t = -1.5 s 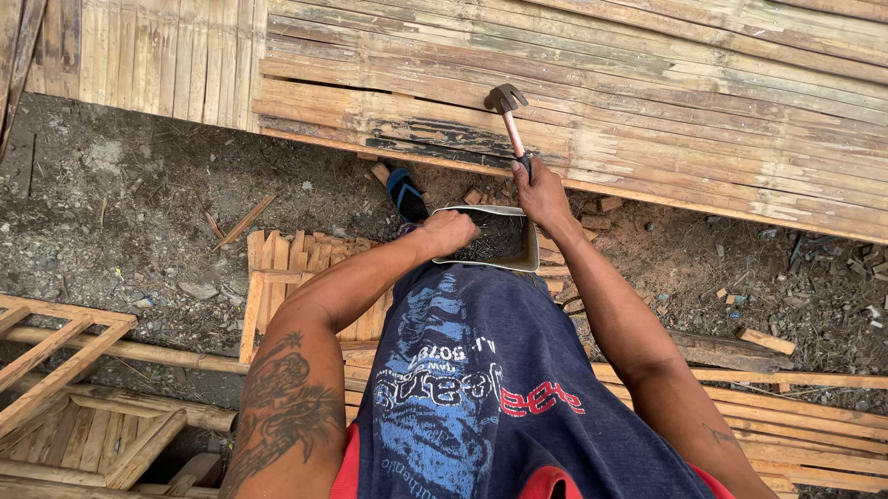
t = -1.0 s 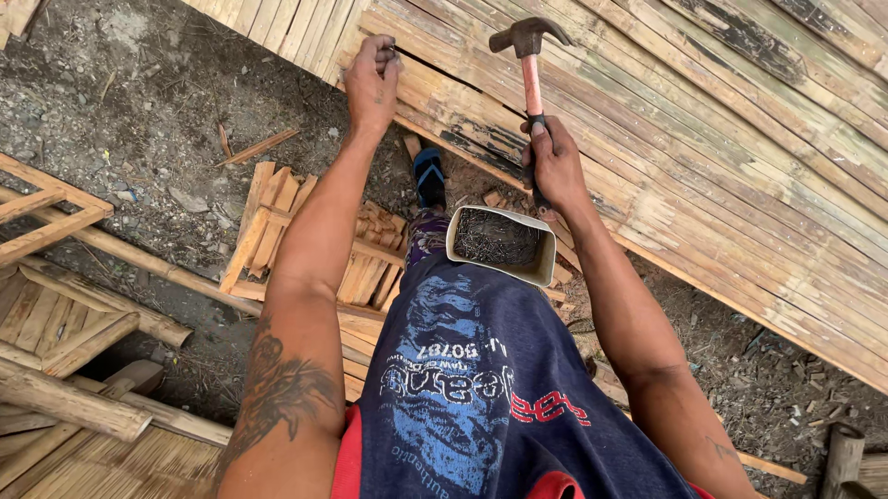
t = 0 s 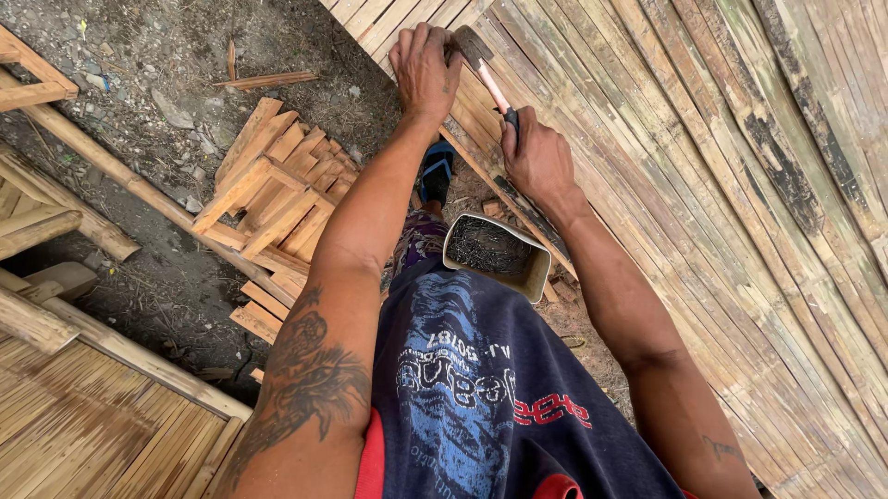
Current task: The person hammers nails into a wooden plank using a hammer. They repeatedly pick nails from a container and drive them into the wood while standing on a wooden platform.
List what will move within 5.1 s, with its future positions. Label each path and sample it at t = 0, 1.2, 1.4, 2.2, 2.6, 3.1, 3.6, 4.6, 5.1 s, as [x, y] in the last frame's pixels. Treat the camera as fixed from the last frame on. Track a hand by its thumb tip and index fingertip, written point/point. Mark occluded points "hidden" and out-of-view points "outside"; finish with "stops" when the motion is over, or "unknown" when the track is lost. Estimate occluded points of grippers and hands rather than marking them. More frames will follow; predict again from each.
claw hammer: [491, 86] [494, 132] [505, 41] [568, 116] [587, 124] [579, 130] [593, 162] [574, 165] [623, 149]
left hand: [461, 56]/[447, 46] [467, 68]/[411, 7] [472, 67]/[411, 8] [489, 164]/[491, 157] [465, 236]/[457, 234] [485, 237]/[491, 234] [541, 99]/[554, 89] [546, 112]/[545, 103] [529, 104]/[538, 84]
right hand: [506, 129]/[519, 133] [513, 117]/[520, 114] [516, 88]/[526, 91] [572, 152]/[572, 155] [591, 158]/[580, 168] [585, 165]/[582, 175] [583, 198]/[578, 203] [578, 200]/[579, 203] [601, 193]/[605, 193]

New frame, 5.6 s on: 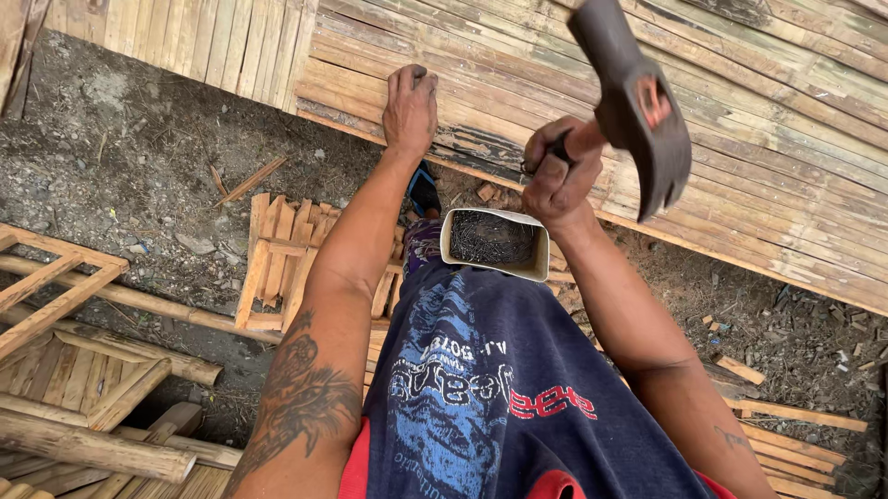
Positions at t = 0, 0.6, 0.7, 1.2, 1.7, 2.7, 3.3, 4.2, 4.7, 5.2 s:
claw hammer: [610, 125] [512, 108] [533, 124] [599, 181] [630, 198] [682, 233] [698, 225] [656, 218] [646, 201] [630, 202]
left hand: [431, 92]/[432, 84] [454, 109]/[455, 94] [487, 150]/[490, 140] [504, 245]/[497, 244] [532, 264]/[538, 256] [639, 179]/[644, 174] [626, 164]/[643, 161] [614, 154]/[656, 139] [511, 258]/[503, 258] [568, 232]/[577, 229]
right hand: [543, 142]/[541, 134] [523, 150]/[536, 152] [542, 159]/[552, 160] [598, 215]/[601, 221] [621, 232]/[621, 239] [665, 259]/[663, 263] [678, 254]/[673, 256] [651, 243]/[642, 250] [635, 233]/[634, 238] [622, 231]/[620, 241]

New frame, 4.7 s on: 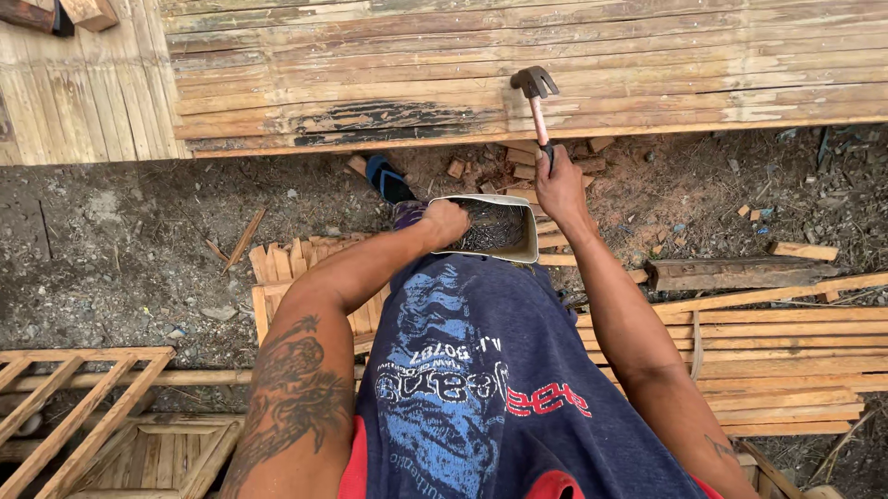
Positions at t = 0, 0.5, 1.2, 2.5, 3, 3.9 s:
claw hammer: [538, 118] [521, 127] [517, 127] [549, 128] [494, 108] [427, 120]
left hand: [461, 226]/[456, 229] [473, 180]/[483, 174] [455, 86]/[450, 81] [439, 98]/[426, 80] [419, 83]/[421, 61] [442, 225]/[447, 225]
right hand: [541, 154]/[547, 159] [525, 158]/[534, 167] [519, 159]/[528, 165] [520, 136]/[519, 134] [502, 141]/[516, 144] [444, 149]/[459, 151]

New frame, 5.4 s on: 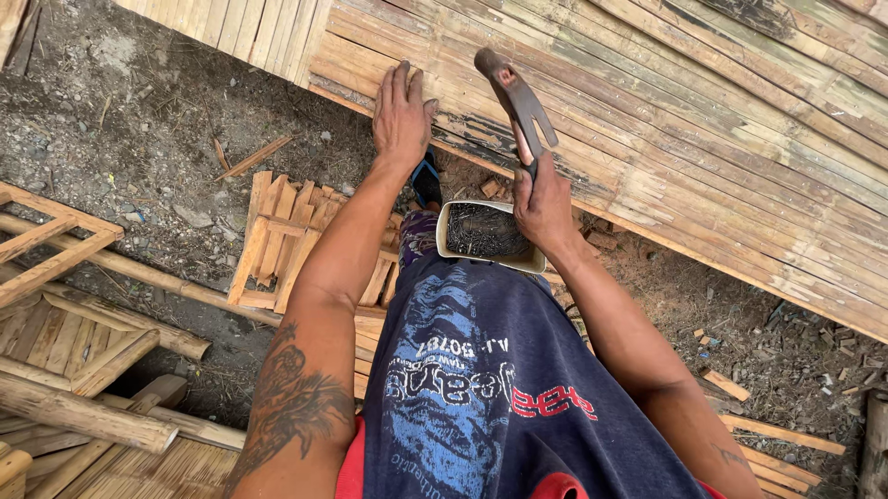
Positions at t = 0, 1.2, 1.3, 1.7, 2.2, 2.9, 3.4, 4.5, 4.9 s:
claw hammer: [522, 129] [495, 122] [493, 122] [494, 122] [461, 100] [411, 69] [431, 86] [420, 142] [407, 100]
left hand: [437, 93]/[420, 62] [477, 233]/[475, 233] [465, 249]/[462, 250] [456, 247]/[456, 250] [380, 81]/[379, 76] [392, 67]/[390, 63] [397, 88]/[379, 78] [376, 97]/[345, 138] [373, 89]/[347, 131]
right hand: [517, 153]/[523, 148] [503, 156]/[517, 156] [502, 157]/[517, 159] [500, 159]/[515, 165] [472, 132]/[488, 139] [430, 107]/[445, 110] [447, 125]/[462, 130] [441, 134]/[465, 125] [431, 118]/[453, 116]

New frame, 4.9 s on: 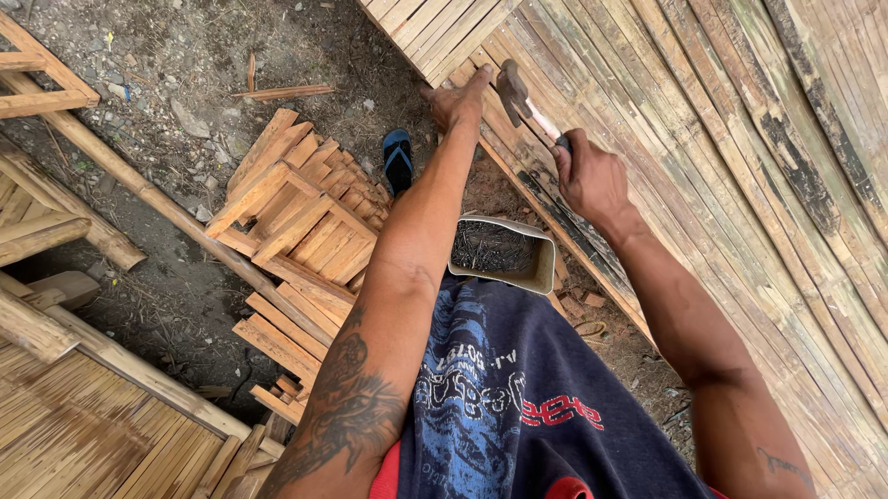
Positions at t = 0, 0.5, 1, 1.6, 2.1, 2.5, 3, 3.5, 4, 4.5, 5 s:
claw hammer: [536, 115] [526, 108] [526, 86] [601, 165] [656, 282] [659, 328] [644, 335] [670, 312] [648, 303] [684, 338] [692, 311]
left hand: [488, 75]/[425, 96] [488, 78]/[421, 102] [486, 78]/[415, 103] [515, 241]/[509, 240] [494, 266]/[484, 259] [532, 293]/[527, 284] [551, 316]/[553, 312] [658, 263]/[663, 262] [645, 265]/[650, 264] [651, 243]/[679, 254] [520, 304]/[516, 309]
right hand: [554, 147]/[567, 152] [534, 111]/[535, 99] [531, 112]/[536, 118] [595, 200]/[592, 210] [639, 304]/[625, 309] [639, 344]/[623, 344] [628, 349]/[614, 351] [655, 335]/[642, 339] [628, 327]/[620, 329] [685, 353]/[676, 344] [669, 334]/[657, 332]

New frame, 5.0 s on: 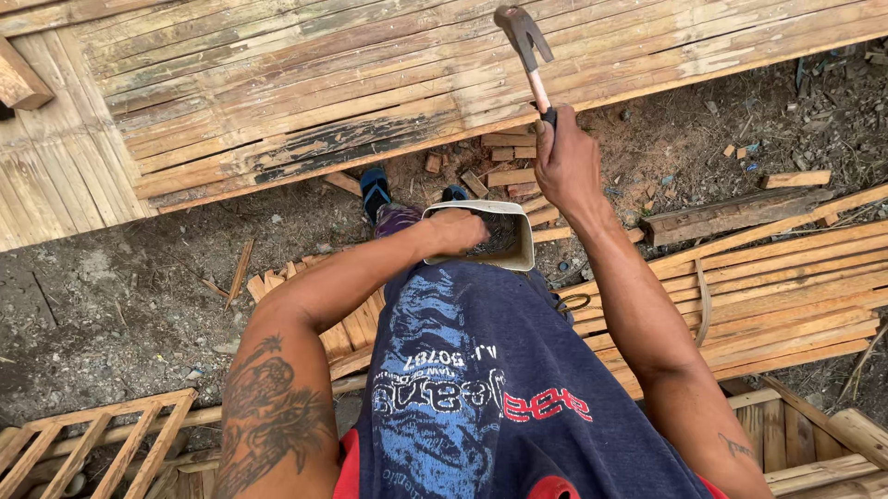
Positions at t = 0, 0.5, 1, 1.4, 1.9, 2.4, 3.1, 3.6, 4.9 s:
claw hammer: [536, 80] [567, 124] [522, 99] [546, 81] [443, 128] [317, 148] [332, 115] [331, 103] [310, 116]
left hand: [469, 239]/[478, 242] [456, 229]/[474, 223] [470, 230]/[482, 227] [391, 99]/[390, 89] [277, 116]/[273, 109] [288, 135]/[284, 129] [300, 150]/[276, 131] [290, 156]/[267, 126] [282, 156]/[260, 143]
right hand: [543, 126]/[548, 131] [548, 137]/[545, 131] [534, 127]/[537, 143] [545, 128]/[548, 135] [459, 158]/[471, 160] [342, 173]/[355, 167] [361, 145]/[369, 137] [360, 140]/[372, 133] [335, 150]/[348, 149]

